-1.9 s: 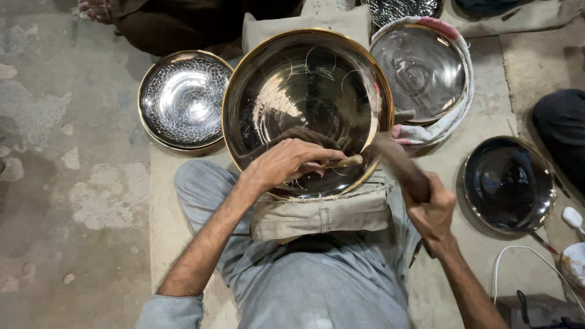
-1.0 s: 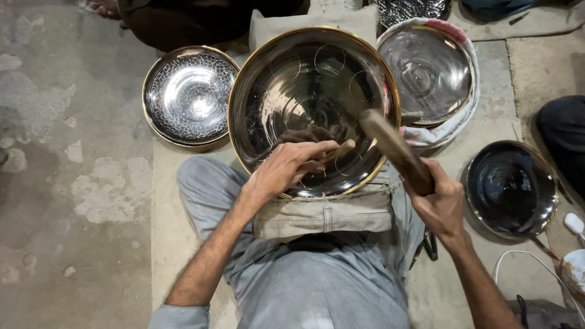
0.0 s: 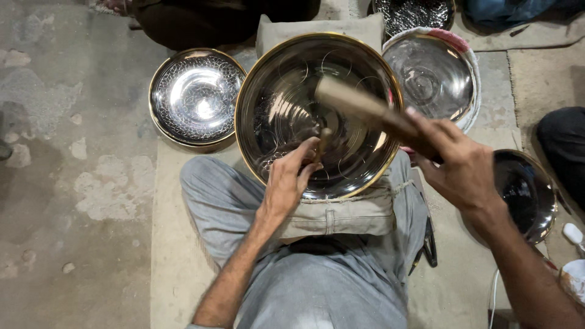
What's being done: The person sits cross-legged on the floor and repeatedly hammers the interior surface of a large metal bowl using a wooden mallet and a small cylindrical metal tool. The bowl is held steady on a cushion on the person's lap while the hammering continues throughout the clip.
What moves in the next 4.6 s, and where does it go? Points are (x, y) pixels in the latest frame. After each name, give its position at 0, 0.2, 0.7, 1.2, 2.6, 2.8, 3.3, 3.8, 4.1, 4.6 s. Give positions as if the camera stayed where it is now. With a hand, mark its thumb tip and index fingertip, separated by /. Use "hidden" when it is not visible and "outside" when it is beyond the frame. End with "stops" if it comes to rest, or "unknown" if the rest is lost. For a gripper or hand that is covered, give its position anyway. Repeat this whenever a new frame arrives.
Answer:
long wooden mallet stick: (406, 130) (410, 127) (399, 120) (398, 122) (372, 113) (391, 119) (399, 125) (403, 137) (405, 143) (432, 167)
small cylindrical metal punch: (320, 149) (311, 147) (299, 155) (298, 157) (297, 155) (301, 154) (312, 149) (323, 150) (328, 150) (338, 161)
left hand: (317, 164)/(317, 136) (311, 164)/(306, 137) (315, 163)/(294, 143) (314, 165)/(298, 153) (313, 163)/(291, 144) (316, 163)/(296, 144) (317, 162)/(309, 138) (321, 169)/(319, 141) (323, 171)/(325, 141) (327, 179)/(339, 148)
right hand: (409, 154)/(410, 113) (410, 150)/(396, 116) (399, 128)/(364, 107) (393, 121)/(361, 106) (382, 119)/(355, 89) (393, 117)/(360, 99) (400, 147)/(385, 107) (410, 157)/(401, 121) (417, 162)/(416, 122) (419, 177)/(441, 141)

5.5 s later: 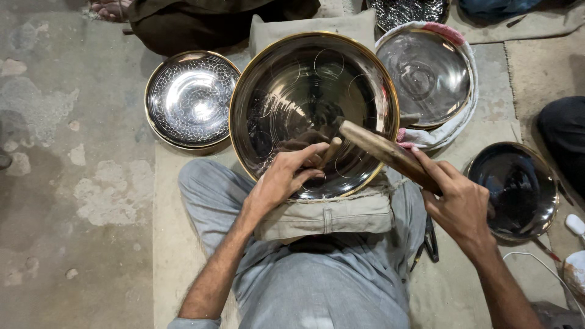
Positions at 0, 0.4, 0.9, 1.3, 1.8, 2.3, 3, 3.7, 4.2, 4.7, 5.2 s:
long wooden mallet stick: (411, 167) (413, 167) (415, 164) (428, 148) (404, 121) (393, 116) (396, 117) (408, 123) (404, 149) (412, 185) (412, 221)
small cylindrical metal punch: (328, 154) (330, 158) (336, 159) (327, 152) (303, 152) (293, 156) (299, 154) (305, 157) (323, 157) (338, 167) (346, 186)
left hand: (322, 175)/(327, 144) (322, 177)/(331, 147) (326, 178)/(336, 145) (320, 173)/(323, 142) (308, 168)/(298, 140) (310, 168)/(293, 154) (311, 167)/(296, 143) (317, 170)/(299, 147) (321, 174)/(317, 144) (328, 184)/(343, 155) (318, 182)/(352, 174)
right hand: (426, 188)/(416, 148) (427, 181)/(414, 147) (429, 183)/(419, 149) (421, 167)/(433, 125) (402, 144)/(387, 108) (390, 120)/(360, 103) (397, 139)/(380, 102) (403, 146)/(373, 113) (423, 169)/(402, 136) (423, 205)/(422, 168) (413, 232)/(425, 215)

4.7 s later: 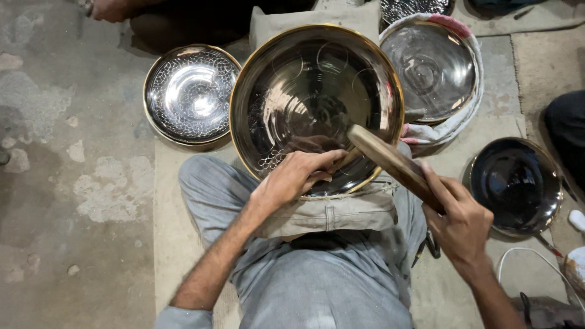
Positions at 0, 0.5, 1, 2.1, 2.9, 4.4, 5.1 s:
long wooden mallet stick: (414, 180) (414, 217) (429, 173) (401, 214) (387, 238) (435, 167) (412, 126)
small cylindrical metal punch: (340, 163) (347, 181) (321, 141) (352, 175) (351, 189) (332, 151) (314, 145)
left hand: (330, 179)/(345, 150) (319, 177)/(354, 169) (314, 161)/(320, 130) (331, 180)/(359, 166) (327, 172)/(356, 175) (322, 169)/(329, 138) (313, 163)/(311, 135)
right hand: (425, 201)/(425, 164) (415, 228)/(427, 210) (404, 188)/(417, 174) (386, 239)/(405, 217) (369, 251)/(385, 237) (424, 191)/(444, 157) (415, 152)/(397, 116)

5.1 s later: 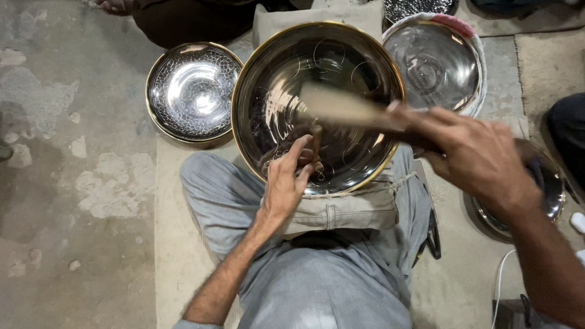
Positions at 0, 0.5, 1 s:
small cylindrical metal punch: (315, 144) (301, 151) (329, 147)
left hand: (314, 163)/(313, 135) (314, 161)/(298, 143) (327, 169)/(328, 139)
right hand: (416, 153)/(399, 116) (402, 122)/(364, 103) (410, 161)/(409, 114)

